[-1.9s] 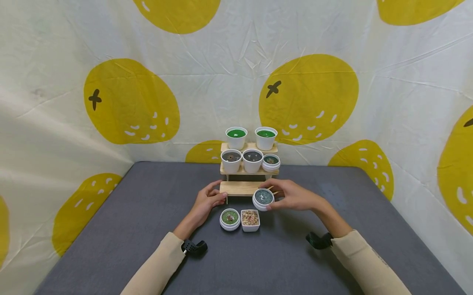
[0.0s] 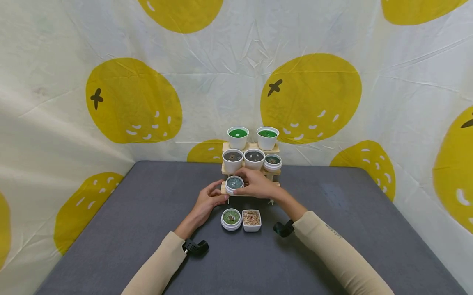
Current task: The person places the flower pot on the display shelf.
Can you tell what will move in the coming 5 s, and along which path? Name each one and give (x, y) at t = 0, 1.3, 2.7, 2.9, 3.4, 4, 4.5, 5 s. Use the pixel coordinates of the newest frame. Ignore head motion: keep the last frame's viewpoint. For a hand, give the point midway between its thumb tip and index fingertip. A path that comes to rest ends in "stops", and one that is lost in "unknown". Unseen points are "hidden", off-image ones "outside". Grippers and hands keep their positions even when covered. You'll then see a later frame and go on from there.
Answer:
square white pot with pebbles: (251, 220) (251, 220) (251, 220) (252, 219) (252, 220) (251, 219) (253, 213) (253, 204)
right hand: (238, 184) (238, 184) (257, 215) (256, 219) (255, 221) (255, 220) (256, 214) (257, 203)

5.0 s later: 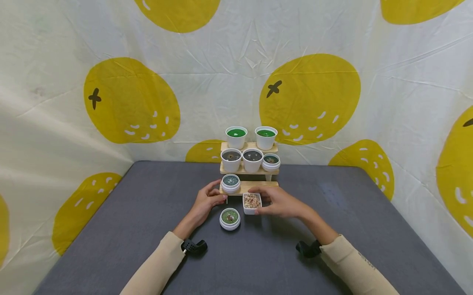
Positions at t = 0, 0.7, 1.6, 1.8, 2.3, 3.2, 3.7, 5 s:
square white pot with pebbles: (252, 203) (252, 189) (251, 184) stops
right hand: (255, 203) (256, 189) (257, 184) (257, 183) (258, 182) (262, 182) (268, 192) (234, 217)

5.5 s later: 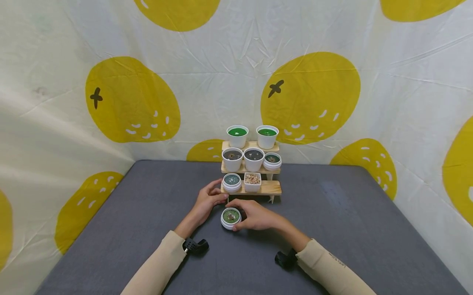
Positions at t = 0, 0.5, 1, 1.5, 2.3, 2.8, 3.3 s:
round white pot with olive-green filling: (231, 218) (232, 219) (237, 217) (247, 214) (264, 201) (273, 191) (272, 186)
right hand: (233, 220) (234, 220) (239, 219) (249, 216) (267, 202) (275, 192) (277, 186)

